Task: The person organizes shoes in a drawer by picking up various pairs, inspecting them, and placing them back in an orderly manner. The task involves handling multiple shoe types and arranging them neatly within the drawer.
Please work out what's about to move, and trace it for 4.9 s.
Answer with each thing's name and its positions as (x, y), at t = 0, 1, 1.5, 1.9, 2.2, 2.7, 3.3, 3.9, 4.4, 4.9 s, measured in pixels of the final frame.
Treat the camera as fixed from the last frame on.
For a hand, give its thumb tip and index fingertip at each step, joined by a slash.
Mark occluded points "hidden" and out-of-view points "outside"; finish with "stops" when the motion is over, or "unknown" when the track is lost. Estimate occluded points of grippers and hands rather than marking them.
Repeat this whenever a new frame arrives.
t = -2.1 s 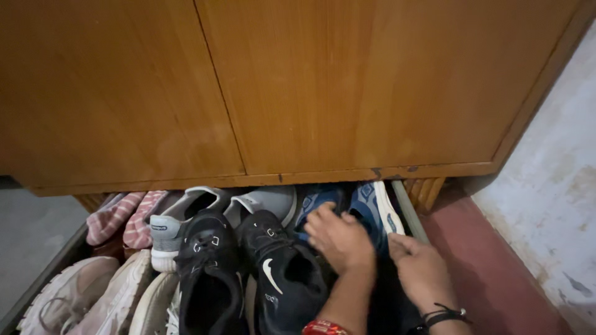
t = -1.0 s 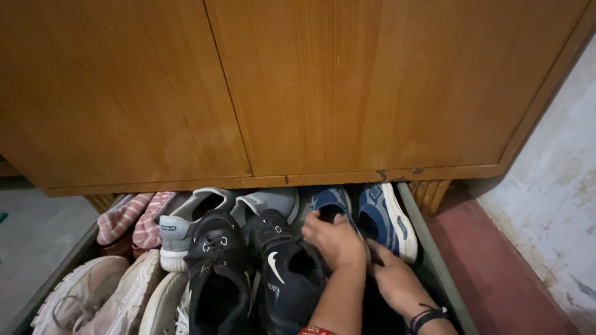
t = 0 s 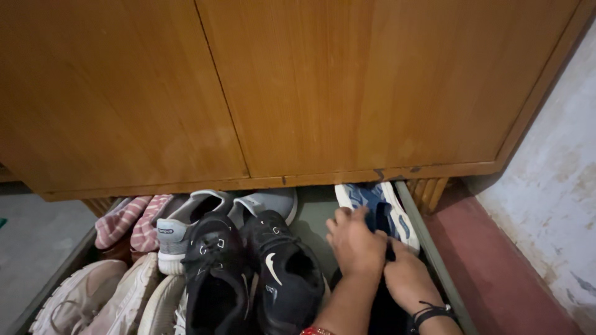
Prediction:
black Nike sneaker: (283, 270) (283, 270) (283, 270) (283, 270) (283, 270) (283, 270) (262, 258) (324, 220) (329, 224) (331, 217)
left hand: (380, 233)/(357, 206) (375, 235)/(373, 229) (376, 223)/(373, 193) (381, 238)/(365, 203) (386, 236)/(355, 203) (372, 229)/(350, 197) (321, 299)/(314, 269) (336, 248)/(330, 232) (320, 223)/(315, 204) (315, 228)/(318, 200)
right hand: (389, 260)/(388, 236) (391, 265)/(376, 256) (395, 238)/(392, 230) (389, 240)/(387, 235) (392, 236)/(386, 233) (384, 233)/(375, 227) (338, 252)/(329, 255) (357, 221)/(334, 228) (343, 231)/(346, 218) (345, 256)/(345, 232)

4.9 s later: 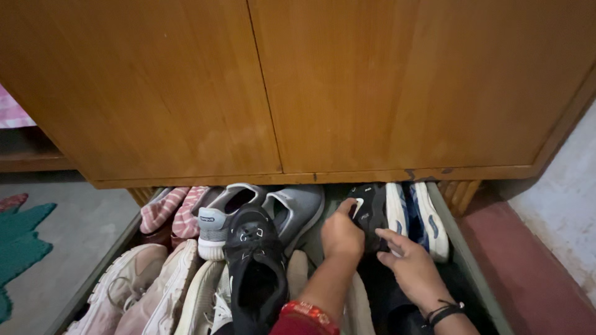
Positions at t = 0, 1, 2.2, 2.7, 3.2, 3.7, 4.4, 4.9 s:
black Nike sneaker: (369, 216) (339, 217) (339, 217) (346, 201) (348, 199) (356, 203) (360, 199) (362, 203)
black Nike sneaker: (255, 268) (244, 255) (305, 231) (292, 227) (301, 226) (321, 224) (328, 201) (325, 216)
left hand: (351, 227)/(353, 200) (296, 235)/(286, 209) (312, 249)/(272, 203) (289, 241)/(276, 197) (289, 227)/(287, 197) (313, 223)/(311, 205) (328, 202)/(323, 194) (325, 241)/(315, 186)
right hand: (380, 255)/(379, 233) (347, 269)/(354, 252) (325, 248)/(320, 230) (332, 220)/(335, 227) (339, 224)/(332, 211) (343, 242)/(343, 216) (351, 242)/(346, 215) (347, 243)/(345, 220)

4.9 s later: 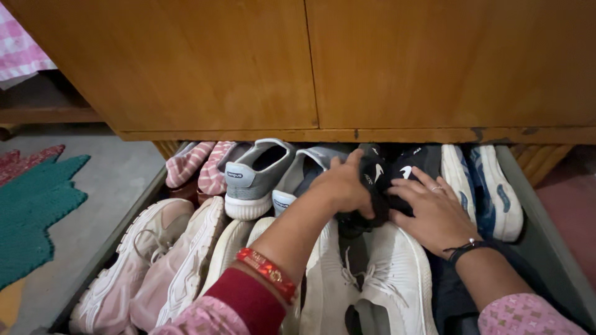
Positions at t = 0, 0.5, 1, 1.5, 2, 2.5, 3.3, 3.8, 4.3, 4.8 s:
black Nike sneaker: (413, 171) (408, 173) (409, 176) (404, 184) stops
black Nike sneaker: (370, 184) (370, 179) (369, 182) (356, 188) stops
plain dark shoe: (509, 282) (509, 282) (509, 282) (509, 282) (509, 282) (509, 282) (503, 296) (503, 294) (501, 289) (507, 285)
left hand: (369, 213)/(358, 148) (362, 189)/(362, 163) (345, 194)/(354, 165) (305, 200)/(303, 165) (333, 258)/(321, 226) (335, 286)/(329, 238) outside/(439, 332) outside outside outside
right hand: (393, 216)/(390, 191) (375, 227)/(395, 176) (380, 222)/(391, 184) (386, 213)/(397, 195) (394, 261)/(405, 233) (386, 311)/(405, 269) outside outside/(511, 322) outside/(522, 321) outside/(576, 298)

